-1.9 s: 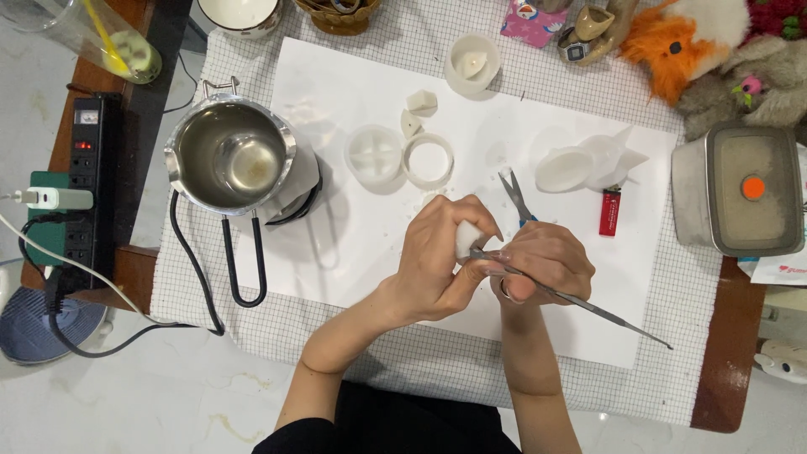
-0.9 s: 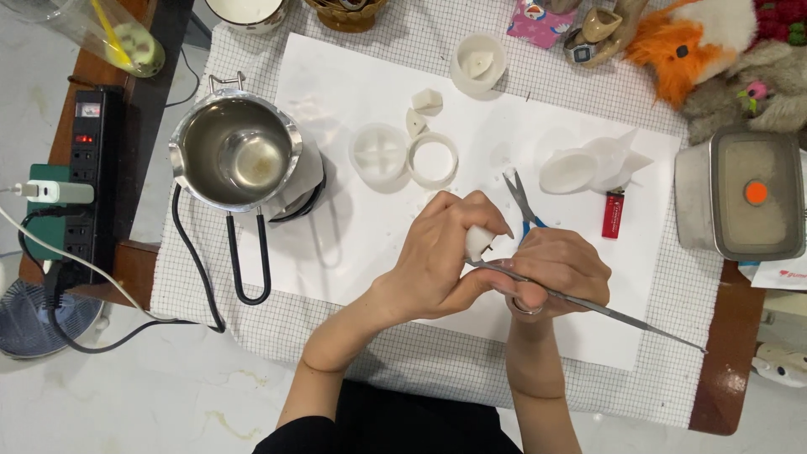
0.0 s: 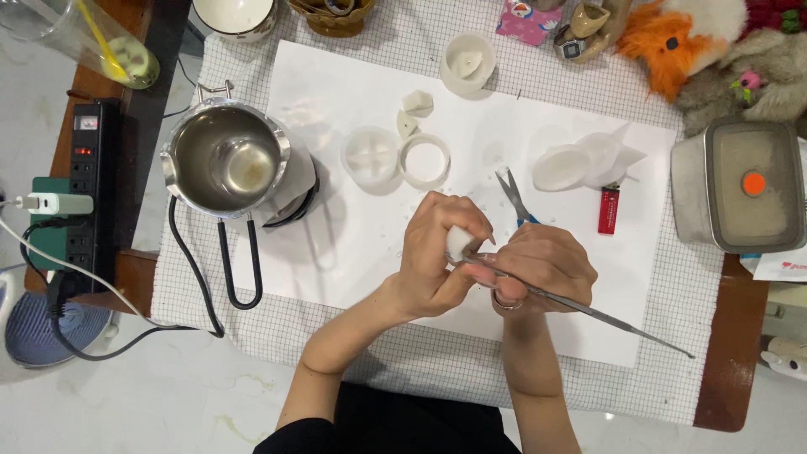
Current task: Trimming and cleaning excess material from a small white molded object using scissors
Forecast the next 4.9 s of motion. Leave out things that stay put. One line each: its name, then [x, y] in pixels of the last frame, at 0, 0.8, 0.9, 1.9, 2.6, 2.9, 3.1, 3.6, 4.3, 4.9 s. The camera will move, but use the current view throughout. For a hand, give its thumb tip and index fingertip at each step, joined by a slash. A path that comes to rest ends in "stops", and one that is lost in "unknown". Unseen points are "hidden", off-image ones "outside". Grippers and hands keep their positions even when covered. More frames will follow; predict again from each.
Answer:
small white molded wax piece: [459, 242] [455, 242] [456, 242] [427, 209] [424, 204] [422, 204] [424, 206] [435, 194] [438, 211] [430, 216]
long metal carving tool: [575, 305] [609, 290] [594, 299] [447, 215] [443, 206] [436, 210] [433, 213] [446, 208] [459, 215] [444, 222]
left hand: [491, 279]/[484, 237] [506, 301]/[483, 223] [507, 301]/[486, 233] [474, 215]/[448, 193] [460, 201]/[443, 196] [453, 203]/[437, 198] [446, 202]/[437, 197] [453, 203]/[449, 189] [478, 229]/[467, 179] [462, 211]/[455, 209]
right hand: [499, 291]/[490, 265] [569, 281]/[533, 264] [537, 302]/[515, 266] [469, 226]/[459, 228] [462, 214]/[463, 225] [456, 216]/[453, 222] [456, 220]/[450, 226] [466, 220]/[468, 225] [477, 226]/[474, 222] [457, 229]/[467, 240]

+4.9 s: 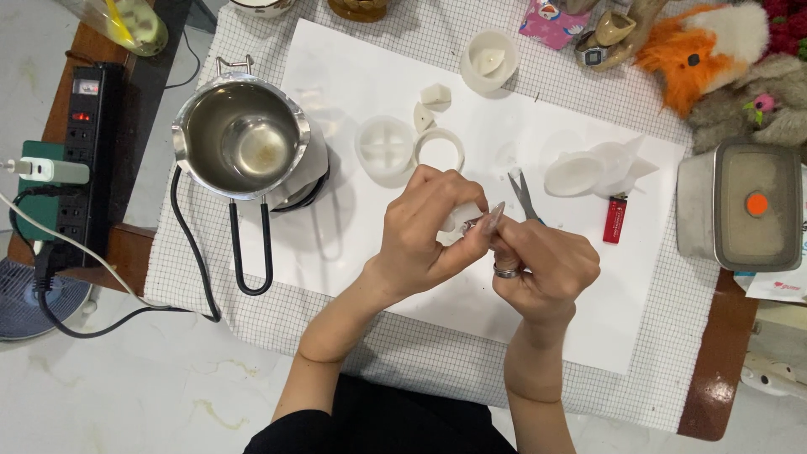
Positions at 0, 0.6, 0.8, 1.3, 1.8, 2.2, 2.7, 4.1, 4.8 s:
small white molded wax piece: [462, 217] [458, 215] [461, 218] [466, 217] [474, 218] [479, 229] [477, 213] [481, 239] [476, 218]
long metal carving tool: [472, 223] [473, 222] [472, 222] [470, 224] [475, 223] [489, 238] [492, 217] [483, 250] [514, 216]
left hand: [495, 214]/[489, 211] [496, 216]/[485, 206] [490, 215]/[482, 208] [485, 209]/[483, 206] [489, 212]/[491, 209] [508, 238]/[509, 226] [510, 239]/[496, 201] [513, 257]/[506, 236] [504, 231]/[501, 200]
right hand: [487, 231]/[492, 243] [494, 229]/[496, 244] [492, 230]/[494, 239] [486, 226]/[485, 243] [492, 226]/[491, 245] [509, 243]/[497, 261] [511, 236]/[508, 220] [502, 250]/[493, 266] [527, 219]/[521, 220]

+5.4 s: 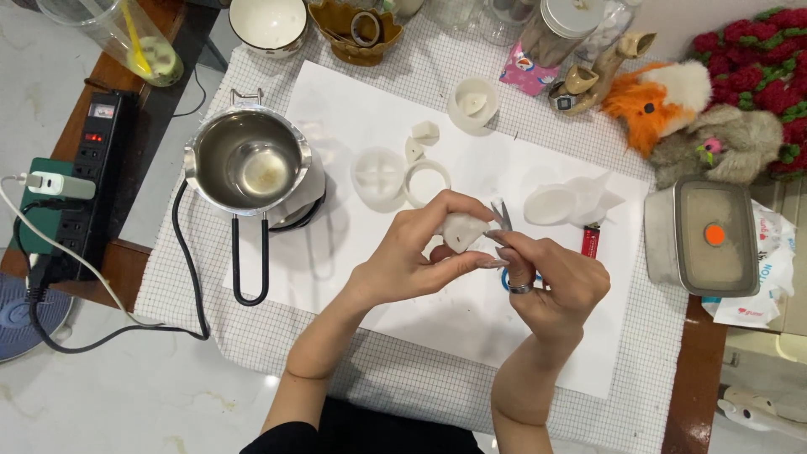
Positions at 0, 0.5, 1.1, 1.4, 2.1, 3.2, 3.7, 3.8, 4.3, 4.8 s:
small white molded wax piece: [463, 232] [438, 229] [435, 232] [438, 235] [445, 236] [442, 203] [466, 224] [466, 227] [466, 236] [450, 240]
long metal carving tool: [489, 235] [461, 233] [463, 232] [457, 240] [441, 254] [479, 239] [477, 245] [478, 246] [487, 253] [466, 246]
left hand: [493, 260]/[492, 219] [483, 234]/[459, 212] [476, 232]/[455, 220] [473, 234]/[458, 224] [469, 236]/[453, 223] [441, 202]/[472, 176] [496, 251]/[497, 194] [496, 251]/[500, 201] [498, 252]/[496, 219] [488, 246]/[483, 221]
right hand: [506, 244]/[500, 240] [478, 239]/[481, 255] [475, 241]/[474, 252] [473, 247]/[471, 261] [478, 247]/[476, 265] [496, 243]/[485, 237] [490, 251]/[488, 242] [488, 253]/[487, 244] [496, 249]/[496, 240] [476, 244]/[477, 240]

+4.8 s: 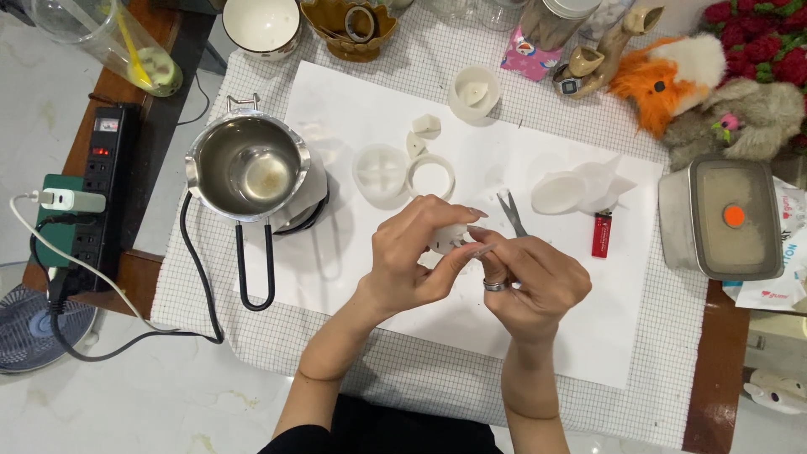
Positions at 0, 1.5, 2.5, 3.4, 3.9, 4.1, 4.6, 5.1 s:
small white molded wax piece: [448, 238] [458, 229] [443, 246] [421, 219] [453, 211] [460, 223] [455, 231] [451, 223]
long metal carving tool: [465, 243] [472, 240] [464, 247] [505, 224] [495, 243] [478, 237] [474, 238] [498, 241]
left hand: [487, 242]/[480, 217] [487, 238]/[488, 204] [475, 240]/[478, 230] [471, 236]/[449, 192] [482, 241]/[473, 181] [481, 235]/[484, 197] [484, 233]/[482, 211] [478, 222]/[471, 197]
right hand: [476, 241]/[477, 236] [486, 241]/[484, 236] [471, 245]/[469, 248] [503, 219]/[500, 211] [490, 239]/[491, 223] [490, 239]/[488, 232] [486, 232]/[484, 235] [484, 231]/[494, 220]

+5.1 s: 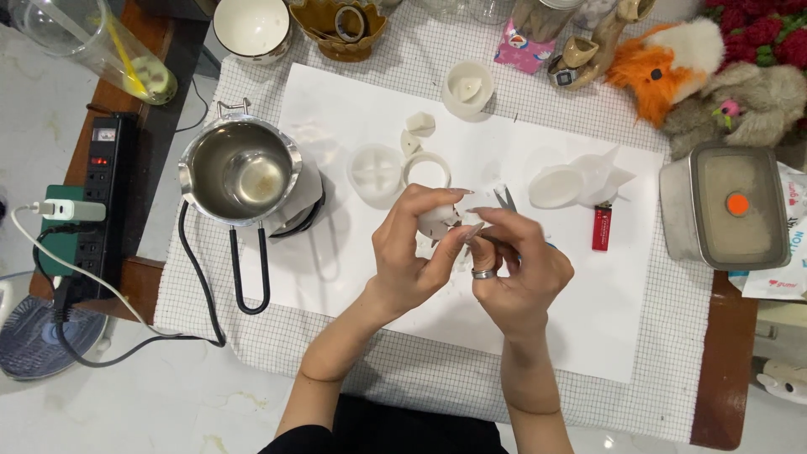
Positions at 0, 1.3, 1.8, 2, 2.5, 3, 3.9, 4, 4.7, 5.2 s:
small white molded wax piece: [439, 222] [434, 223] [448, 229] [451, 238] [452, 244] [454, 245] [445, 250] [443, 246] [458, 240] [454, 244]
long metal carving tool: [488, 238] [515, 224] [482, 250] [478, 253] [479, 259] [471, 253] [465, 249] [464, 244] [494, 241] [489, 246]
left hand: [466, 220]/[458, 195] [445, 249]/[448, 190] [477, 260]/[482, 197] [477, 271]/[487, 209] [475, 262]/[479, 227] [482, 260]/[473, 234] [478, 251]/[459, 245] [478, 247]/[458, 244] [483, 277]/[482, 221] [494, 283]/[480, 222]
right hand: [473, 228]/[484, 218] [521, 236]/[516, 207] [493, 253]/[483, 244] [488, 251]/[480, 254] [486, 258]/[477, 261] [481, 252]/[478, 252] [477, 250]/[474, 250] [477, 245]/[475, 248] [516, 245]/[503, 246] [512, 249]/[499, 250]

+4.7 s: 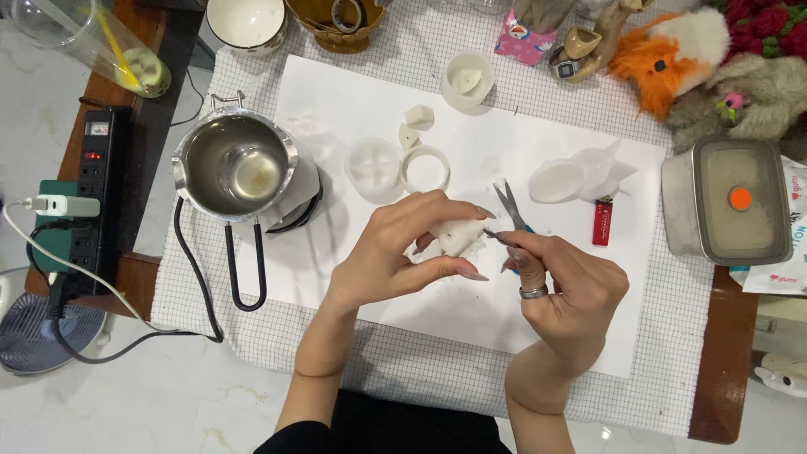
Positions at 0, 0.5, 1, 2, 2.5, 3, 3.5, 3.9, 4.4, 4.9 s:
small white molded wax piece: [459, 236] [455, 240] [446, 245] [447, 252] stops
long metal carving tool: [496, 236] [491, 241] [482, 246] [481, 249] stops
left hand: [485, 273]/[484, 216] [495, 280]/[482, 217] [477, 285]/[475, 227] [473, 292]/[477, 236] [472, 292]/[477, 235] [470, 292]/[479, 238] [471, 285]/[476, 235] [466, 288]/[474, 238] stops
right hand: [518, 240]/[505, 241] [515, 245]/[501, 246] [501, 244]/[491, 250] [498, 246]/[490, 254] [496, 246]/[489, 257] [493, 248]/[489, 256] [492, 247]/[485, 257] stops

